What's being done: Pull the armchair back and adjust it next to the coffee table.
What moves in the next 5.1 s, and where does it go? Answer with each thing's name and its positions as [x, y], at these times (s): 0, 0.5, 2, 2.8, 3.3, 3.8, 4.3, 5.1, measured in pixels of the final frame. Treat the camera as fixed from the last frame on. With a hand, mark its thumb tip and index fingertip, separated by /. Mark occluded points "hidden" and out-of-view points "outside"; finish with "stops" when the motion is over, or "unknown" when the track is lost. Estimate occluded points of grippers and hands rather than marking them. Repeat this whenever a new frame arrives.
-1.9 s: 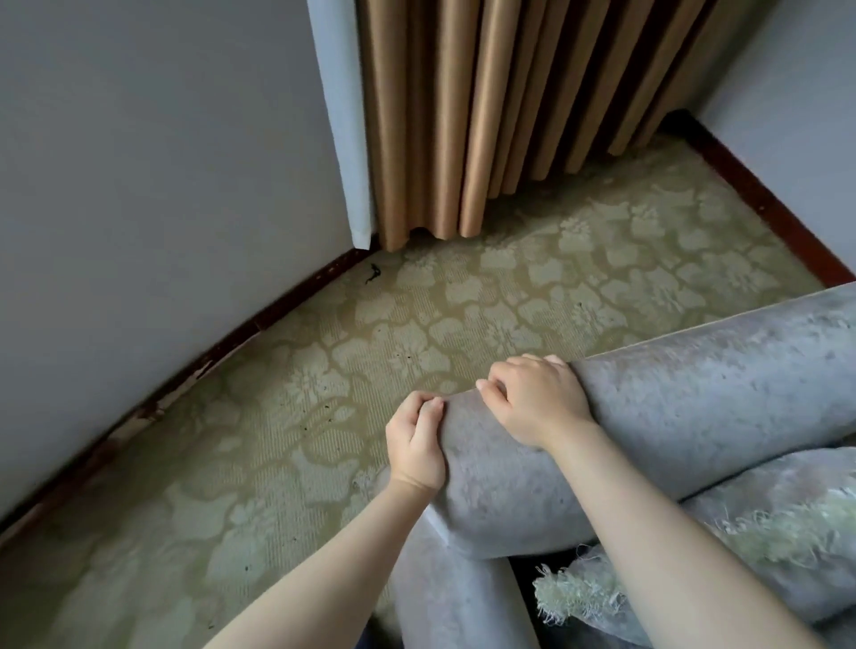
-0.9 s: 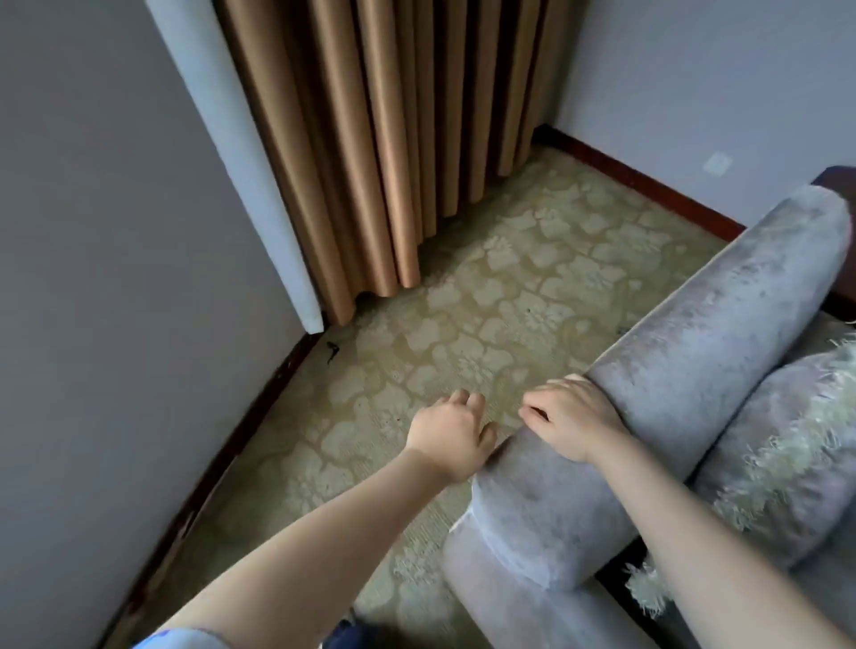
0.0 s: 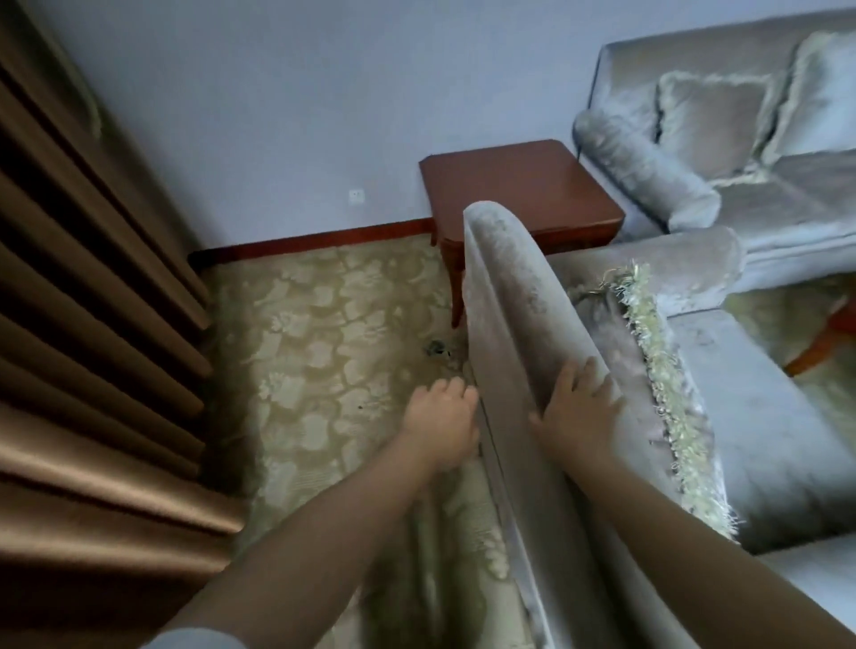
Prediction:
grey velvet armchair: [642, 428] [642, 428] [602, 388] [624, 413] [617, 413] stops
left hand: [478, 421]/[469, 397] [420, 271]/[419, 260] [501, 208]/[510, 216] [507, 222]/[512, 224] [520, 224]/[521, 223] [606, 453]/[609, 443] [629, 456]/[633, 441] outside
right hand: [528, 407]/[574, 357] [486, 280]/[533, 260] [496, 212]/[514, 223] [526, 280]/[546, 297] [527, 269]/[549, 288] [621, 464]/[636, 477] [644, 488]/[661, 500] outside

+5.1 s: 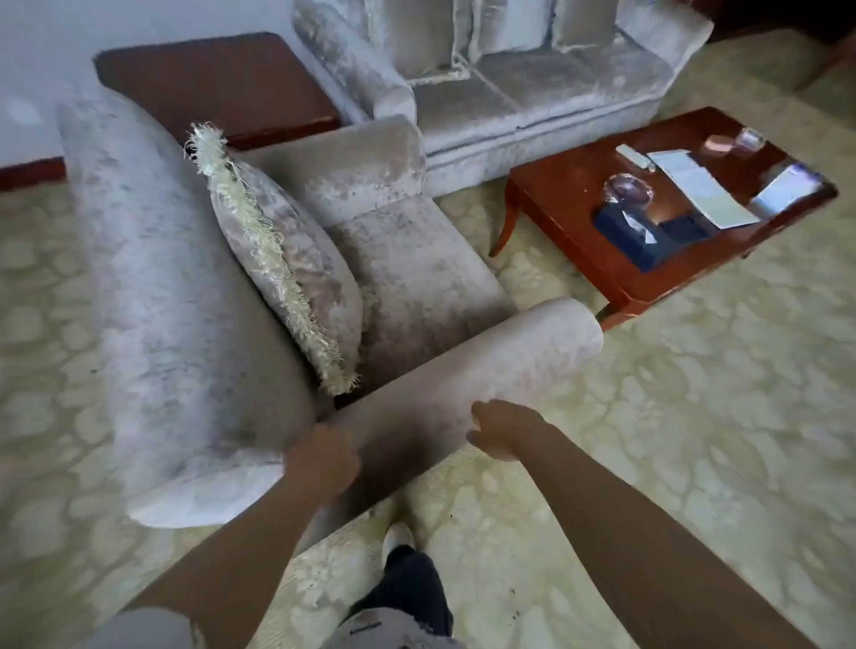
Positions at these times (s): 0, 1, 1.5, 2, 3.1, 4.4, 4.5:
grey velvet armchair: [314, 308] [393, 321] [408, 320] [392, 320] [359, 333] [381, 336] [377, 333]
left hand: [354, 450]/[337, 446] [487, 317]/[483, 336] [489, 327]/[486, 346] [420, 364]/[413, 382] [348, 405]/[341, 421] [347, 413]/[332, 431] [386, 390]/[364, 402]
right hand: [468, 427]/[473, 411] [497, 312]/[503, 323] [502, 319]/[513, 329] [477, 327]/[493, 340] [361, 398]/[370, 403] [423, 357]/[440, 367] [466, 334]/[480, 341]

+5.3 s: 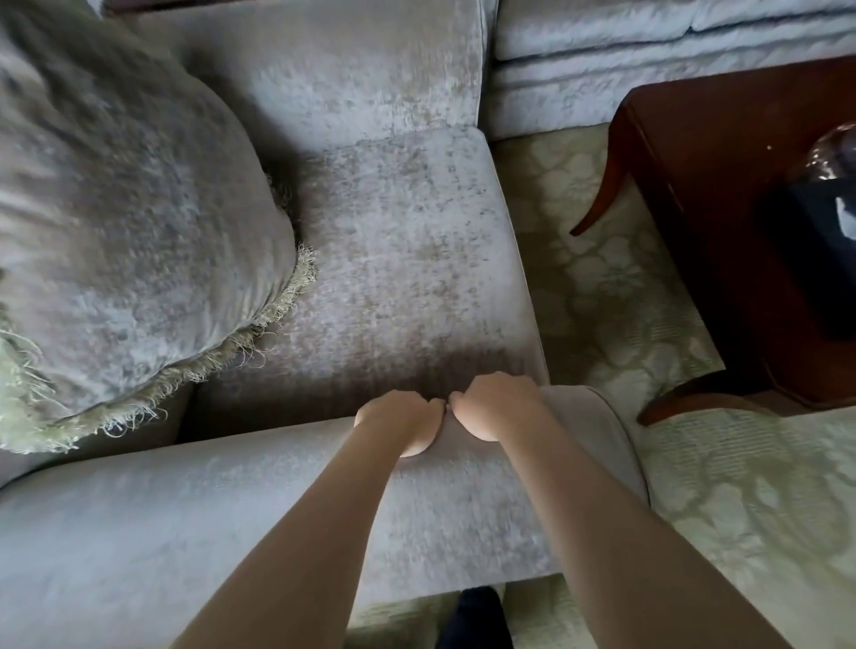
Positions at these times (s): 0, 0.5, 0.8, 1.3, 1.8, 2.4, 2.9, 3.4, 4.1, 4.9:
grey velvet armchair: [308, 328] [269, 330] [211, 348] [199, 358] [188, 364] [195, 363] [198, 357] [265, 329] [310, 327] [186, 362]
left hand: [426, 393]/[427, 415] [387, 409]/[384, 406] [141, 445]/[136, 455] [88, 442]/[98, 442] [98, 446]/[103, 462] [98, 445]/[95, 460] [96, 465]/[110, 476] [422, 415]/[425, 414] [442, 421]/[445, 436] [108, 468]/[107, 475]
right hand: [453, 385]/[477, 411] [435, 377]/[468, 380] [211, 419]/[246, 424] [132, 438]/[156, 441] [120, 442]/[153, 457] [121, 442]/[157, 454] [112, 462]/[153, 470] [445, 392]/[461, 405] [484, 397]/[485, 420] [116, 475]/[148, 469]

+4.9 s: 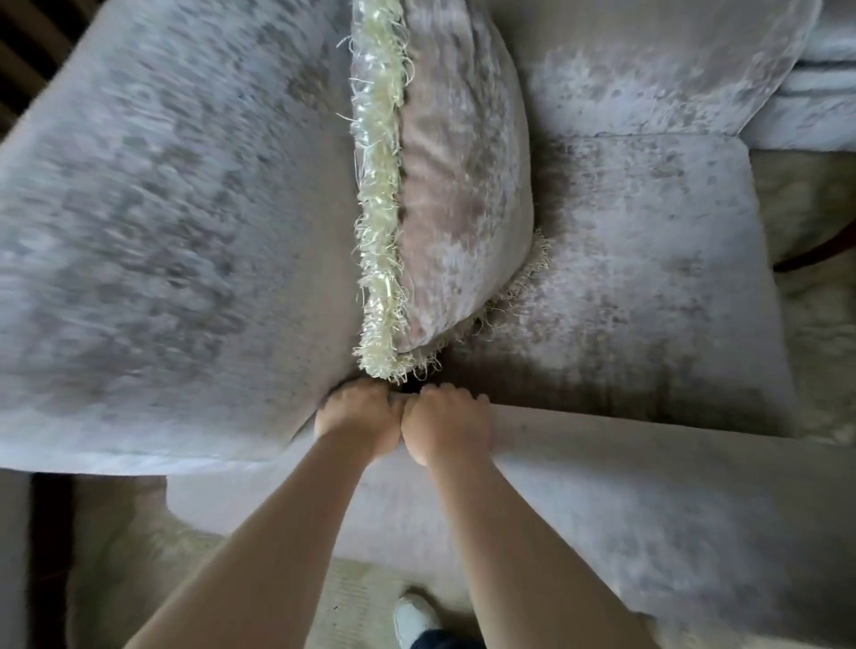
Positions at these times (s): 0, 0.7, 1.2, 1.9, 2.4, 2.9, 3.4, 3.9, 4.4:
grey velvet armchair: [475, 314] [479, 319] [475, 319] [469, 320] [476, 323] [505, 324] [508, 319] [463, 256] [463, 256]
left hand: [401, 390]/[382, 395] [392, 403]/[375, 407] [403, 394]/[379, 416] [393, 408]/[377, 421] [607, 434]/[580, 419] [739, 451]/[716, 473] [758, 457]/[727, 471] [236, 264]/[154, 178] outside
right hand: [417, 400]/[424, 400] [416, 405]/[426, 431] [412, 396]/[424, 419] [416, 408]/[429, 422] [679, 424]/[678, 443] [761, 453]/[750, 476] [781, 443]/[772, 461] [477, 344]/[498, 338] outside

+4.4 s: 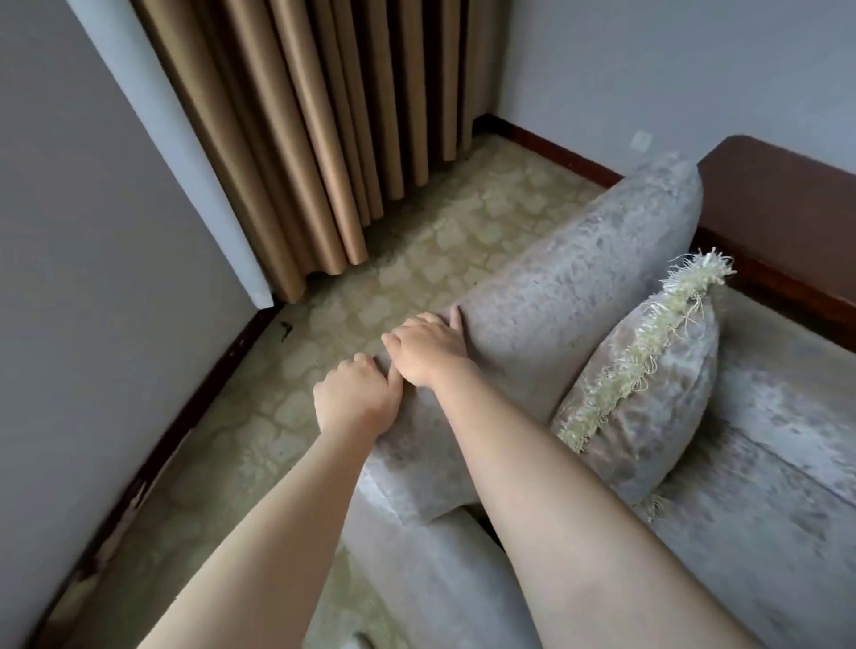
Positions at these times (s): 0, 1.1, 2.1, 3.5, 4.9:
left hand: [394, 358]/[362, 374] [434, 267]/[440, 232] [583, 235]/[626, 236] [668, 160]/[674, 180] [684, 169]/[691, 175]
right hand: [389, 328]/[395, 336] [451, 291]/[534, 278] [522, 269]/[550, 323] [646, 161]/[653, 193] [639, 157]/[666, 179]

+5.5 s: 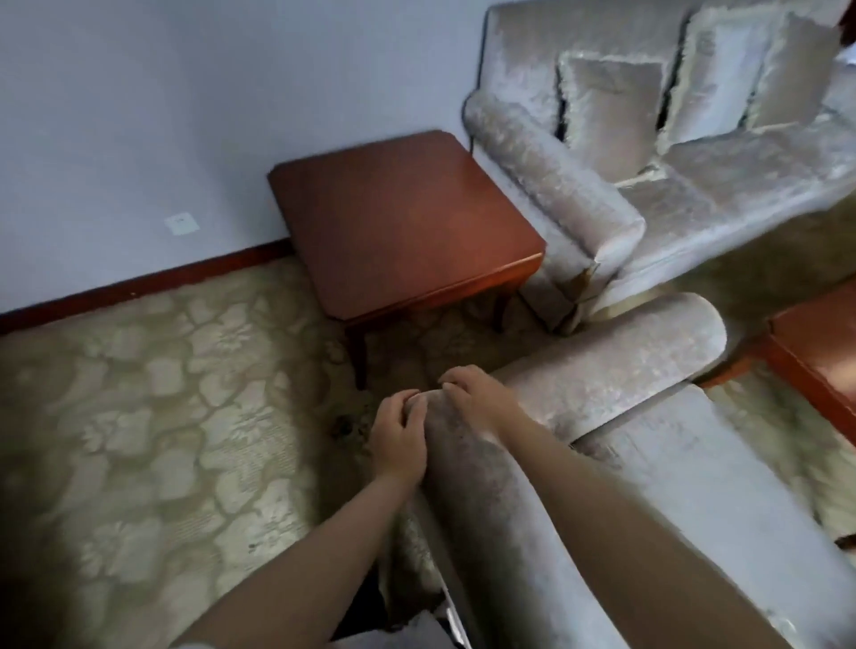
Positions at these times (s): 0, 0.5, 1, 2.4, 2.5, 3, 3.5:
grey velvet armchair: [615, 522] [559, 454] [584, 463] [678, 638] stops
left hand: [420, 396]/[423, 394] [414, 393]/[421, 399] [396, 387]/[412, 399] outside outside outside outside
right hand: [444, 387]/[438, 390] [391, 415]/[390, 429] [388, 411]/[389, 423] outside outside outside outside

